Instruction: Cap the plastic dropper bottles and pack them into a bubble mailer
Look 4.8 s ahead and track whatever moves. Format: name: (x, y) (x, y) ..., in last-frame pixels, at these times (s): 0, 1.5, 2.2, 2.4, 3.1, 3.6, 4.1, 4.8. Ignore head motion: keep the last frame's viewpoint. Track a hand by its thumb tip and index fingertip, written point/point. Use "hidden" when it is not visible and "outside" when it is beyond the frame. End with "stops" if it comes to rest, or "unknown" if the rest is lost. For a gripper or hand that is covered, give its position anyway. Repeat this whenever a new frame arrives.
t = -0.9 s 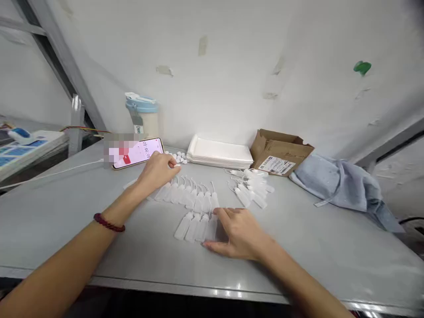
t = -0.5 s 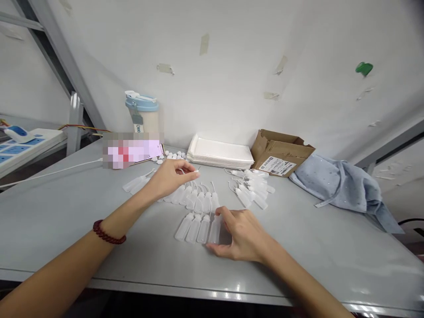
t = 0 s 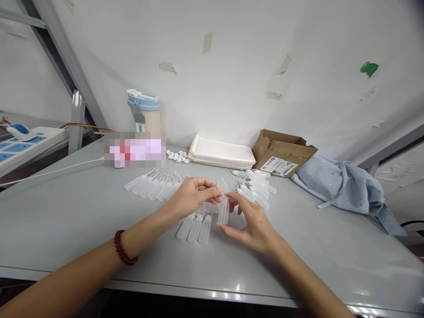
right hand: (220, 224)/(223, 196) (222, 221)/(223, 190) (221, 223)/(222, 190) (221, 219)/(223, 187) (219, 216)/(224, 186) (218, 215)/(219, 190) (224, 210)/(217, 194) (227, 213)/(211, 201)

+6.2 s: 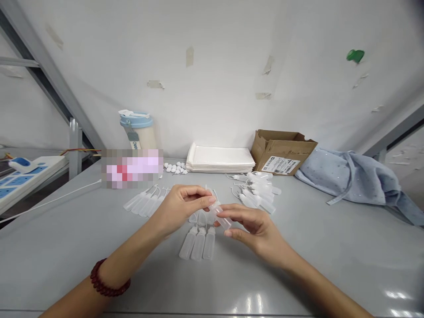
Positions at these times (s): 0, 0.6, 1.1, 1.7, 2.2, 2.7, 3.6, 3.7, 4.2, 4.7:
translucent plastic dropper bottle: (223, 219) (234, 218) (233, 214) (234, 217) (236, 218) (236, 218) (235, 219) (235, 220) (236, 218) (234, 211)
small white cap: (215, 205) (223, 214) (225, 213) (225, 214) (226, 215) (226, 215) (227, 217) (226, 218) (222, 213) (223, 210)
left hand: (216, 198)/(214, 207) (227, 213)/(221, 201) (228, 210)/(226, 202) (225, 217)/(229, 213) (225, 210)/(224, 213) (228, 217)/(231, 225) (228, 214)/(227, 231) (228, 217)/(229, 233) (226, 211)/(225, 222) (221, 213)/(227, 214)
right hand: (225, 233)/(215, 218) (227, 218)/(226, 215) (231, 211)/(231, 217) (229, 210)/(231, 216) (227, 217)/(228, 221) (230, 215)/(231, 217) (232, 210)/(231, 219) (230, 212)/(230, 218) (224, 220)/(226, 210) (235, 206)/(232, 220)

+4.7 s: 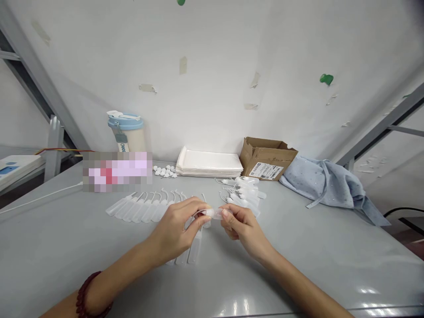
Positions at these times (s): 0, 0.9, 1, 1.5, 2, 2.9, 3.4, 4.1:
translucent plastic dropper bottle: (220, 214) (220, 217) (219, 220) (258, 188) (246, 194) hidden hidden hidden
translucent plastic dropper bottle: (195, 249) (195, 249) (195, 249) (195, 249) (195, 249) (195, 249) (197, 249) (207, 234)
small white cap: hidden hidden hidden (147, 178) (152, 178) (178, 199) (182, 207) (197, 225)
left hand: (208, 216)/(213, 217) (206, 217)/(209, 225) (207, 220)/(209, 229) (149, 171)/(147, 175) (156, 175)/(152, 180) (173, 201)/(174, 201) (179, 210)/(180, 209) (193, 225)/(195, 227)
right hand: (221, 209)/(218, 223) (221, 215)/(221, 230) (221, 213)/(221, 232) (252, 183)/(248, 187) (240, 190)/(239, 191) (194, 273)/(196, 228) (201, 262)/(195, 231) (217, 251)/(198, 223)

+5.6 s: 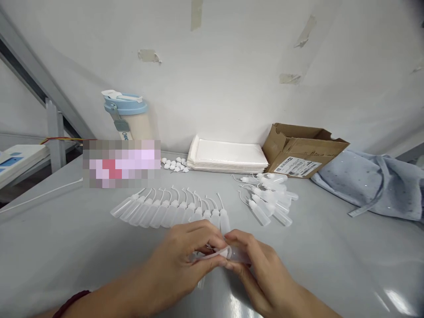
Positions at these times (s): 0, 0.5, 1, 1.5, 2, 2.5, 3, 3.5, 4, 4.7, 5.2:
translucent plastic dropper bottle: (239, 254) (237, 258) (243, 258) (243, 259) (240, 264) (244, 261) (245, 260) (243, 270) (243, 273) (290, 194) (273, 194)
small white cap: (224, 253) (223, 253) (226, 253) (225, 254) (224, 258) (225, 256) (226, 257) (224, 267) (227, 270) (282, 184) (265, 183)
left hand: (225, 255)/(227, 259) (229, 252)/(223, 265) (228, 257)/(236, 259) (222, 261)/(227, 264) (226, 248)/(224, 263) (224, 259)/(220, 268) (221, 266)/(219, 268) (223, 270)/(202, 291) (216, 273)/(221, 284) (145, 168)/(145, 171) (150, 170)/(149, 172)
right hand: (234, 257)/(224, 242) (234, 261)/(224, 252) (230, 261)/(232, 256) (232, 258)/(227, 255) (231, 270)/(225, 261) (227, 268)/(234, 263) (235, 272)/(231, 256) (242, 279)/(231, 273) (236, 262)/(250, 296) (284, 191)/(277, 192) (269, 196)/(266, 184)

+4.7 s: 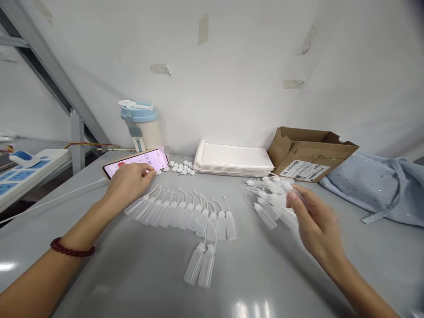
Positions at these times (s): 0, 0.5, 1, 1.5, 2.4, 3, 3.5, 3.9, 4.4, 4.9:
translucent plastic dropper bottle: (294, 197) (278, 196) (278, 200) (277, 205) hidden hidden hidden hidden hidden hidden
translucent plastic dropper bottle: (207, 267) (207, 267) (207, 267) (207, 267) (207, 267) (207, 267) (208, 271) (208, 274) (213, 271) (220, 267)
small white cap: (286, 186) (270, 186) (271, 191) hidden hidden hidden hidden hidden hidden hidden
small white cap: hidden (158, 172) (161, 174) (172, 178) (201, 209) (201, 211) (202, 214) (202, 215) (204, 229) (209, 240)
left hand: (154, 170)/(154, 173) (158, 173)/(157, 174) (163, 176)/(161, 178) (172, 180)/(171, 182) (201, 212)/(202, 210) (200, 213)/(200, 214) (200, 216)/(199, 219) (200, 217)/(199, 220) (202, 231)/(201, 235) (208, 246)/(205, 241)
right hand: (288, 194)/(282, 195) (274, 198)/(271, 187) (272, 199)/(271, 185) (272, 204)/(279, 191) (203, 288)/(214, 244) (206, 287)/(214, 246) (206, 287)/(209, 249) (199, 309)/(210, 248) (208, 293)/(215, 245) (218, 290)/(220, 239)

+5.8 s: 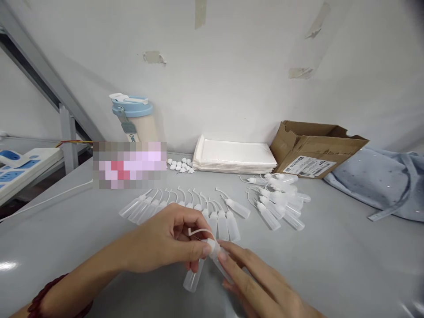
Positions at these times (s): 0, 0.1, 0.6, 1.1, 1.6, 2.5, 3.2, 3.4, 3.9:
translucent plastic dropper bottle: (223, 264) (229, 260) (239, 259) (246, 262) (248, 264) (249, 263) (254, 266) (251, 272) (248, 257)
small white cap: (212, 246) (211, 248) (222, 249) (227, 255) (228, 257) (231, 257) (230, 258) (230, 266) (226, 253)
left hand: (212, 248)/(212, 253) (213, 252)/(211, 255) (224, 257)/(223, 253) (229, 257)/(234, 258) (232, 261)/(226, 264) (233, 265)/(235, 262) (232, 264)/(229, 269) (231, 256)/(218, 283) (233, 260)/(219, 279)
right hand: (241, 288)/(222, 255) (244, 298)/(223, 260) (244, 272)/(233, 247) (235, 264)/(225, 257) (234, 266)/(228, 269) (235, 259)/(233, 268) (236, 261)/(236, 274) (236, 280)/(231, 277) (241, 272)/(233, 249)

